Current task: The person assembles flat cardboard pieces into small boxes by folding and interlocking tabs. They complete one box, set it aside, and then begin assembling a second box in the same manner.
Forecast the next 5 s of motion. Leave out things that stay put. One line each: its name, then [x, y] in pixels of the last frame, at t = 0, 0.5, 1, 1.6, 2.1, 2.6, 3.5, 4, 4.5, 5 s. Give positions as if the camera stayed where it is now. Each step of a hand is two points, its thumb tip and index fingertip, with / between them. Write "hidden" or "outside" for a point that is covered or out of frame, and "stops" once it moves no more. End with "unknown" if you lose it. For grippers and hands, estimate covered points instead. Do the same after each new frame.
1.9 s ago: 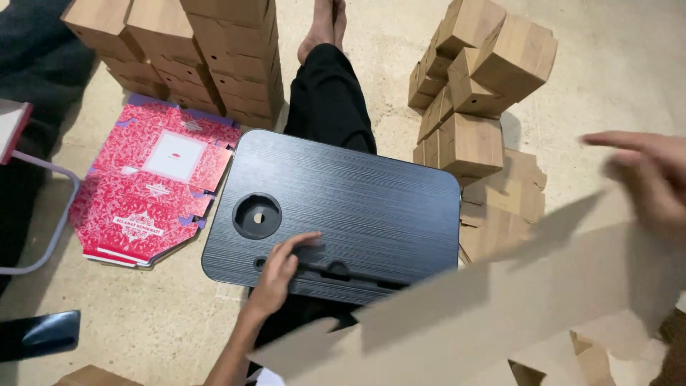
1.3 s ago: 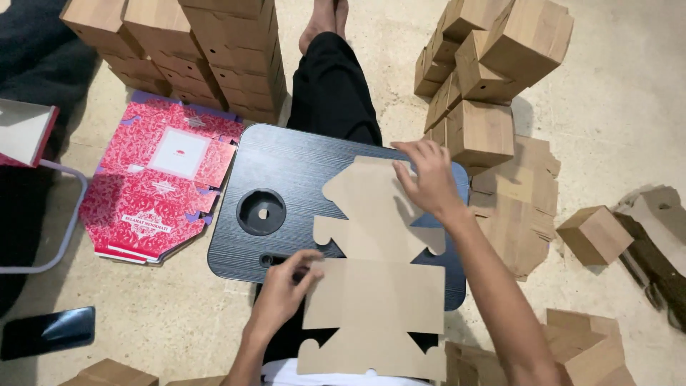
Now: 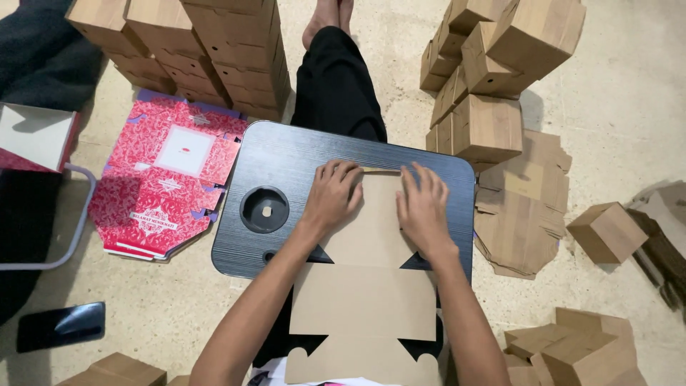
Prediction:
left hand: [361, 185]/[363, 172] [352, 183]/[354, 173] [355, 182]/[355, 172] [365, 193]/[373, 177] [376, 197]/[377, 172] [378, 208]/[383, 200] [372, 205]/[383, 194] [309, 181]/[315, 167] [344, 200]/[346, 187] [349, 212]/[349, 200]
right hand: [396, 194]/[399, 170] [349, 197]/[356, 172] [358, 196]/[366, 172] [406, 192]/[406, 172] [418, 204]/[395, 196] [369, 235]/[383, 213] [375, 234]/[386, 205] [377, 233]/[384, 203] [379, 229]/[383, 202] [369, 233]/[362, 200]

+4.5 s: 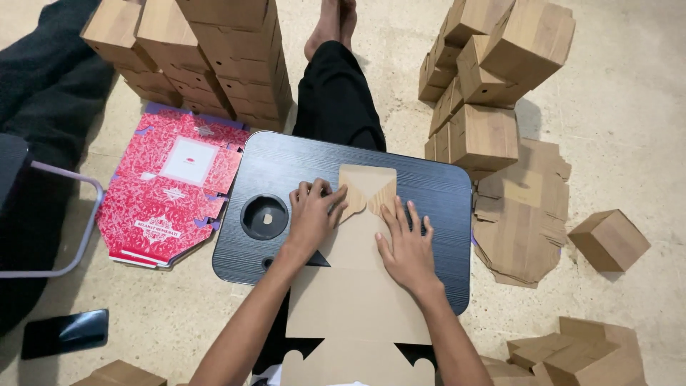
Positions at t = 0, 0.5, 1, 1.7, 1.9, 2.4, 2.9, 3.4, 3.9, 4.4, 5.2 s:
flat brown die-cut cardboard box blank: [359, 276] [361, 278] [361, 276] [365, 271] [368, 268] [377, 249] [372, 250] [371, 247] stops
left hand: [343, 205]/[345, 192] [348, 216]/[348, 205] [349, 215]/[346, 186] [348, 213]/[334, 187] [342, 207]/[337, 191] [323, 211]/[335, 205] [340, 225]/[348, 213] [361, 250]/[356, 203] [361, 250]/[354, 201] [348, 233]/[340, 197] [402, 273]/[413, 214]
right hand: [378, 234]/[381, 207] [368, 237]/[361, 205] [366, 236]/[360, 205] [397, 215]/[409, 192] [405, 208]/[420, 189] [417, 212]/[417, 207] [429, 231]/[400, 231] [349, 249]/[362, 217] [354, 234]/[360, 207] [396, 227]/[394, 202] [421, 224]/[418, 199]

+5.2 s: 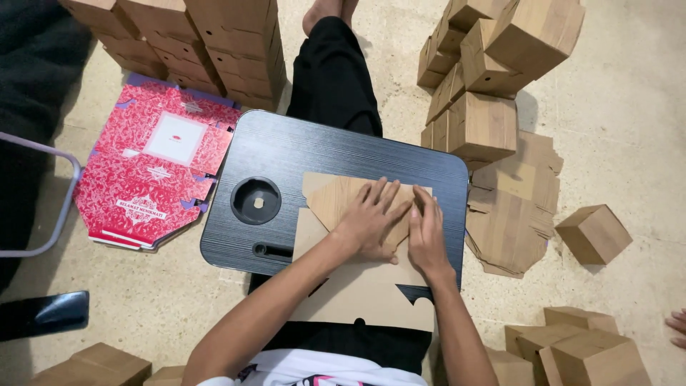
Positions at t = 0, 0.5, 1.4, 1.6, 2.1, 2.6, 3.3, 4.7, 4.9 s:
flat brown die-cut cardboard box blank: [362, 234] [364, 221] [361, 214] [362, 213] [357, 212] [362, 213] [362, 211] [357, 207] [358, 206]
left hand: [394, 262]/[409, 203] [391, 173]/[398, 153] [296, 242]/[287, 216] [300, 245]/[295, 227] [336, 257]/[343, 228] [333, 251]/[342, 228] [334, 238]/[341, 202] [363, 241]/[344, 199] [362, 242]/[344, 199]
right hand: [417, 214]/[415, 189] [418, 208]/[426, 189] [429, 257]/[431, 237] [427, 261]/[445, 234] [432, 253]/[439, 232] [412, 258]/[436, 229] [413, 254]/[427, 229] [366, 242]/[374, 212] [370, 222]/[375, 195]

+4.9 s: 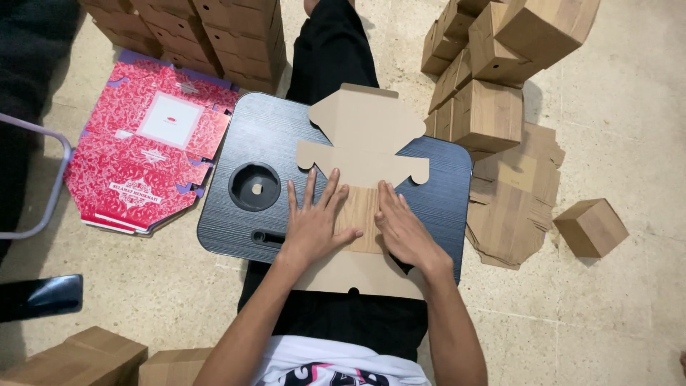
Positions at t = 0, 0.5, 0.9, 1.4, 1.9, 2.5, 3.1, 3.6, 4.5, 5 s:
flat brown die-cut cardboard box blank: [362, 195] [364, 194] [365, 194] [364, 193] [364, 190] [364, 184] stops
left hand: [366, 231]/[347, 188] [365, 223]/[342, 175] [344, 259]/[347, 241] [318, 274]/[313, 238] [336, 265]/[339, 231] [345, 229]/[350, 194] [360, 264]/[350, 217] [325, 252]/[317, 213] [415, 279]/[395, 239] [404, 251]/[412, 240]
right hand: [376, 212]/[380, 184] [379, 247]/[374, 219] [390, 266]/[384, 246] [384, 300]/[398, 255] [386, 274]/[379, 260] [400, 230]/[396, 211] [338, 274]/[345, 225] [385, 261]/[385, 222] [411, 263]/[406, 221] [468, 261]/[463, 231]

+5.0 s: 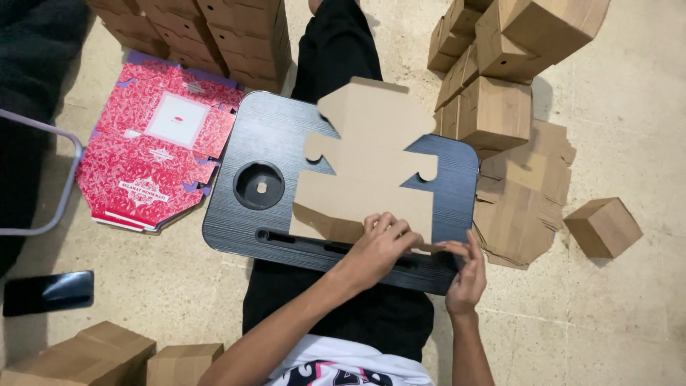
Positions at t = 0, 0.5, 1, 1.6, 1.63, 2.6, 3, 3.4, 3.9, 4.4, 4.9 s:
flat brown die-cut cardboard box blank: [368, 177] [385, 212] [396, 202] [398, 199] stops
left hand: [409, 249]/[417, 237] [329, 288]/[322, 290] [287, 223]/[307, 224] [326, 221]/[326, 171] [327, 220]/[326, 166] [330, 223]/[329, 184] [295, 215]/[290, 162] [310, 210]/[303, 169] [319, 159]/[302, 137] [321, 154]/[320, 147] [349, 161]/[336, 142]
right hand: [474, 260]/[470, 229] [420, 260]/[410, 247] [399, 259]/[392, 249] [342, 231]/[337, 197] [342, 231]/[336, 196] [344, 240]/[332, 229] [344, 238]/[332, 226] [341, 245]/[332, 210] [340, 249]/[325, 225] stops

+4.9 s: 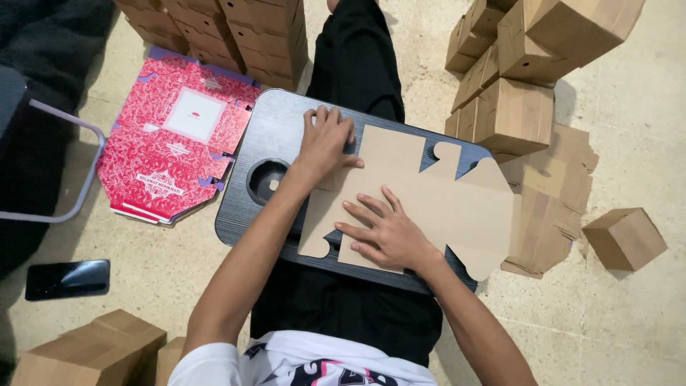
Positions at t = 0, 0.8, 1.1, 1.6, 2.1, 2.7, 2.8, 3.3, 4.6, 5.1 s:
left hand: [360, 163]/[347, 144] [358, 186]/[354, 153] [382, 232]/[378, 185] [375, 271]/[391, 234] [367, 232]/[373, 225] [376, 219]/[370, 210] [375, 219]/[369, 210] [375, 219]/[371, 213] [380, 223]/[378, 218] [356, 283]/[347, 199]
right hand: [350, 247]/[335, 227] [362, 228]/[356, 221] [392, 210]/[380, 209] [470, 235]/[453, 225] [440, 272]/[437, 251] [437, 248]/[425, 237] [434, 243]/[421, 232] [423, 227]/[420, 209] [406, 227]/[392, 211] [394, 224]/[384, 217]

